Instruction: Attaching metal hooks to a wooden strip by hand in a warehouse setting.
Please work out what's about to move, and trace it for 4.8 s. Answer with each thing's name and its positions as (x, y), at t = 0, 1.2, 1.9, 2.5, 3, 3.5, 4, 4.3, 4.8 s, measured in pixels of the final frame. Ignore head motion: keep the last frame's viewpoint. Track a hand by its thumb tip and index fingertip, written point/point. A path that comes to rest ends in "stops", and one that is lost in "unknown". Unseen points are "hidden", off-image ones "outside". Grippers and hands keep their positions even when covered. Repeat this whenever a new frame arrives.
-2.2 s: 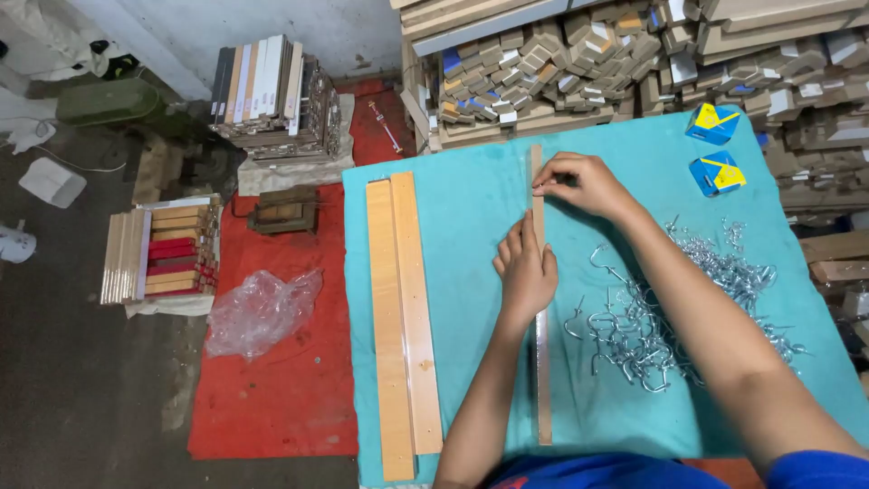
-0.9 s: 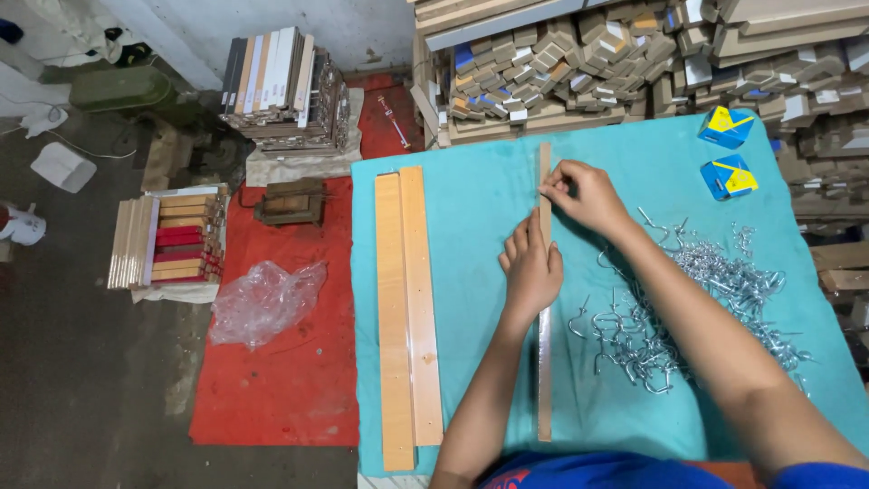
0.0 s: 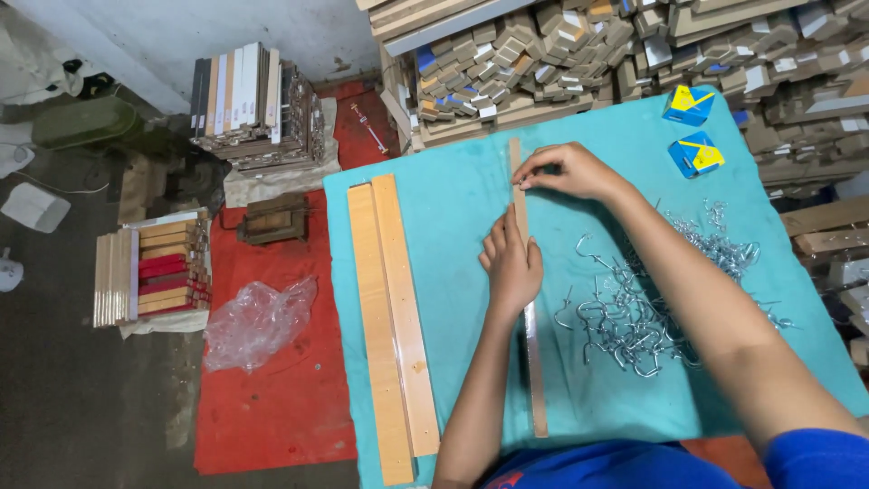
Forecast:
wooden strip with pilot holes: (527, 288) (528, 287) (528, 286) (532, 283) (526, 281) (517, 244) (521, 253) (525, 234) (532, 226)
small metal screw eye: (519, 185) (518, 181) hidden hidden (515, 179) (508, 152) (512, 161) (516, 151) hidden
small metal screw eye: hidden hidden hidden hidden hidden hidden (605, 259) (566, 288) (552, 293)
left hand: (530, 244)/(509, 206) (530, 242)/(509, 206) (533, 243)/(512, 206) (536, 241)/(516, 204) (528, 235)/(510, 205) (522, 202)/(501, 175) (563, 389)/(520, 314) (555, 363)/(527, 305) (571, 365)/(537, 293)
right hand: (519, 190)/(514, 182) (516, 185)/(527, 187) (516, 179)/(528, 183) (525, 182)/(533, 189) (569, 191)/(583, 188) (663, 225)/(663, 223) (617, 247)/(615, 241) (571, 288)/(563, 280) (563, 295)/(553, 290)

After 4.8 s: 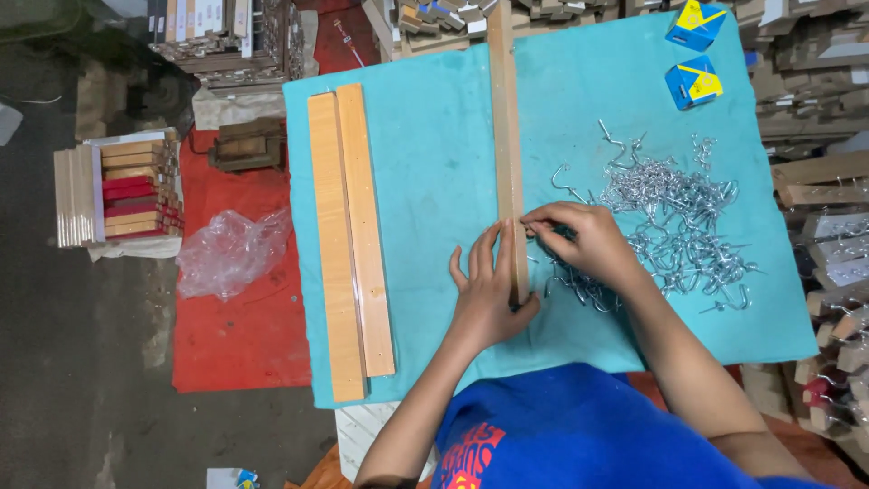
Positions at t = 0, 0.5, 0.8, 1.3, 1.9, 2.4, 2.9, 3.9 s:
small metal screw eye: (523, 223) (515, 235) (522, 241) (522, 241) (525, 232) (520, 238) stops
right hand: (534, 226)/(524, 220) (517, 239)/(519, 229) (524, 241)/(525, 237) (522, 246)/(531, 252) (532, 254)/(517, 224) (520, 241)/(532, 249) (523, 241)/(525, 238) (523, 246)/(534, 246)

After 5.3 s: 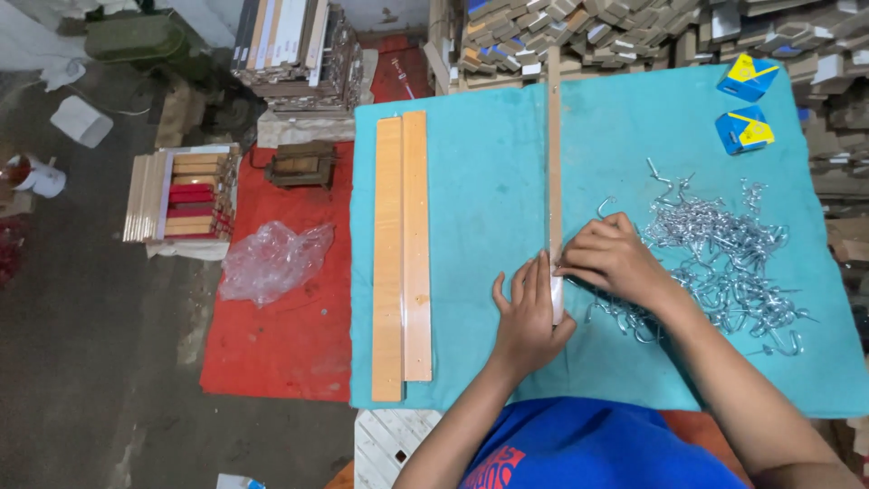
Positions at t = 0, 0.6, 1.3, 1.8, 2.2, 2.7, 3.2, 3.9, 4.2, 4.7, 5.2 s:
wooden strip with pilot holes: (555, 187) (554, 185) (553, 187) (551, 186) (552, 187) (554, 183) (549, 182) (533, 187) (532, 192) stops
small metal screw eye: (557, 269) (555, 268) (556, 268) (546, 259) (554, 267) hidden hidden hidden hidden (511, 271) (510, 269)
metal screw hook: hidden hidden hidden hidden hidden hidden hidden (618, 220) (541, 298) (542, 303) (529, 326)
left hand: (562, 316)/(544, 255) (561, 323)/(545, 258) (564, 318)/(547, 253) (565, 318)/(546, 255) (564, 317)/(545, 253) (565, 316)/(547, 251) (553, 314)/(537, 255) (542, 327)/(522, 265) (543, 335)/(524, 268) (548, 330)/(522, 268) (531, 339)/(519, 271)
right hand: (555, 267)/(569, 270) (557, 269)/(559, 264) (559, 268)/(562, 269) (549, 266)/(568, 272) (556, 264)/(560, 265) (559, 264)/(576, 272) (565, 259)/(574, 279) (604, 222)/(629, 228) (537, 299)/(536, 286) (547, 292)/(561, 298) (535, 323)/(530, 308)

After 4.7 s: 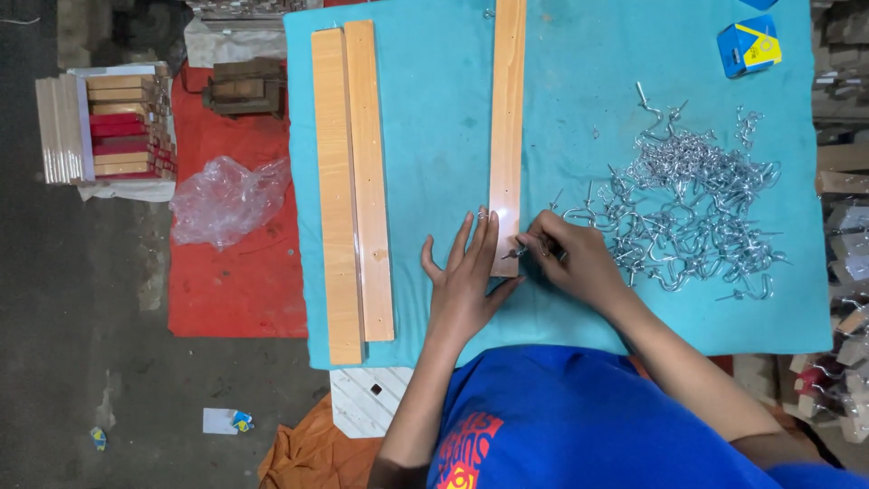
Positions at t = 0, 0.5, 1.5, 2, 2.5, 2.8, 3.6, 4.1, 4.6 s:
wooden strip with pilot holes: (506, 129) (507, 131) (507, 119) (510, 113) (516, 138) (519, 134) stops
small metal screw eye: (487, 14) (488, 11) (488, 9) (492, 8) (490, 31) (494, 32) (498, 29) stops
metal screw hook: (516, 251) (501, 275) (506, 259) (507, 261) (522, 284) (526, 283) stops
metal screw hook: hidden hidden hidden hidden (548, 203) (532, 201) hidden hidden (529, 208)
left hand: (521, 280)/(495, 215) (503, 288)/(491, 217) (516, 279)/(493, 220) (521, 274)/(495, 220) (546, 300)/(504, 248) (535, 294)/(510, 209) (552, 264)/(546, 185) (541, 241)/(553, 182) (526, 209)/(519, 140)
right hand: (521, 239)/(536, 246) (507, 271)/(503, 256) (520, 266)/(497, 252) (511, 279)/(499, 257) (561, 210)/(564, 208) (530, 210)/(535, 201) (522, 222)/(534, 223) (573, 242)/(562, 227) (563, 177)/(563, 163)

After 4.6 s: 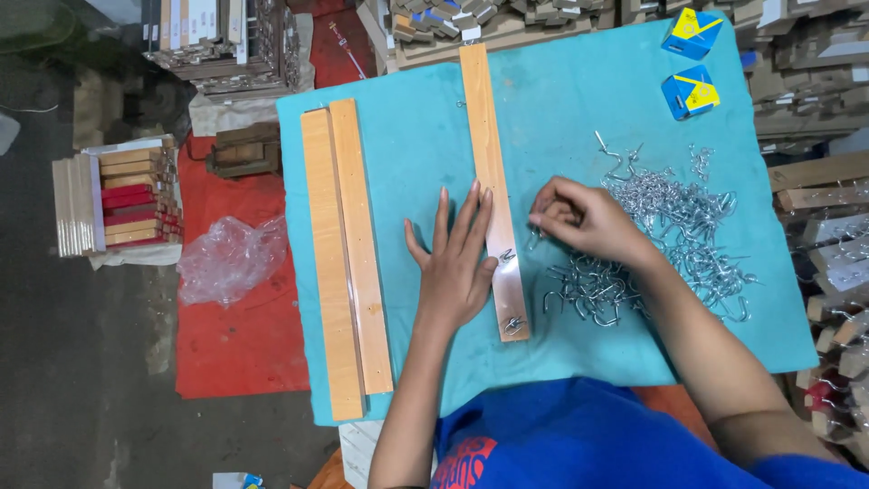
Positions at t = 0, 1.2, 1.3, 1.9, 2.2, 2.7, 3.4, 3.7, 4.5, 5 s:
wooden strip with pilot holes: (493, 192) (490, 194) (491, 193) (492, 196) (493, 197) (493, 194) (492, 193) (493, 195) (494, 220) (496, 234)
small metal screw eye: (460, 103) (456, 105) (458, 103) (459, 107) (460, 109) (459, 107) (459, 106) (461, 107) (459, 128) (460, 140)
metal screw hook: (513, 325) (510, 324) (511, 322) (510, 325) (513, 324) (513, 324) (509, 325) (510, 326) (511, 353) (513, 366)
metal screw hook: (505, 255) (503, 257) (504, 256) (504, 257) (505, 258) (505, 257) (504, 257) (504, 258) (505, 283) (506, 295)
metal screw hook: (535, 234) (484, 176) (482, 176) (485, 169) (486, 165) (488, 170) (491, 177) (492, 181) (493, 203) (495, 217)
metal screw hook: hidden hidden hidden hidden hidden hidden hidden hidden (566, 202) (526, 151)
left hand: (502, 257)/(490, 195) (477, 210)/(468, 165) (468, 211)/(455, 164) (477, 214)/(452, 165) (476, 206)/(458, 164) (479, 207)/(464, 166) (485, 206)/(472, 167) (489, 209)/(477, 168) (495, 215)/(494, 184) (479, 213)/(487, 181)
right hand: (538, 221)/(536, 208) (491, 185)/(497, 184) (498, 181)/(491, 180) (497, 178)/(453, 164) (490, 187)/(494, 166) (500, 179)/(504, 177) (501, 192)/(507, 187) (540, 217)/(551, 204) (565, 208)/(567, 207) (511, 161)/(519, 158)

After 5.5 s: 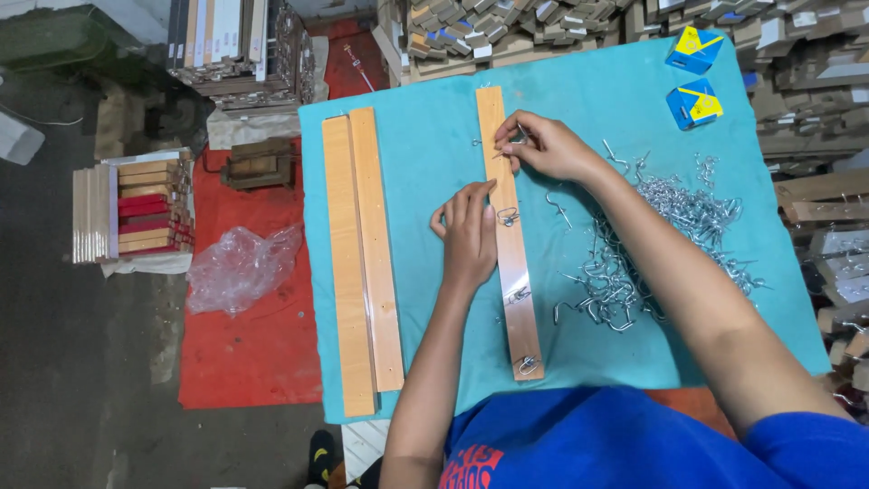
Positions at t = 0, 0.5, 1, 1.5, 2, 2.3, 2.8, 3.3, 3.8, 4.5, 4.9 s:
metal screw hook: (512, 145) (519, 146) (490, 151) (501, 152) stops
metal screw hook: (558, 208) (558, 208) (558, 208) (558, 208) (551, 196) (551, 195) (523, 153) (521, 141) (509, 88) (510, 87) (494, 91)
right hand: (504, 146)/(498, 136) (514, 151)/(516, 152) (501, 165)/(502, 165) (513, 175)/(517, 150) (548, 205)/(560, 201) (550, 194)/(557, 196) (524, 172)/(535, 163) (529, 138)/(525, 151) (510, 92)/(505, 87) (515, 88)/(517, 89) (495, 107)/(495, 103)

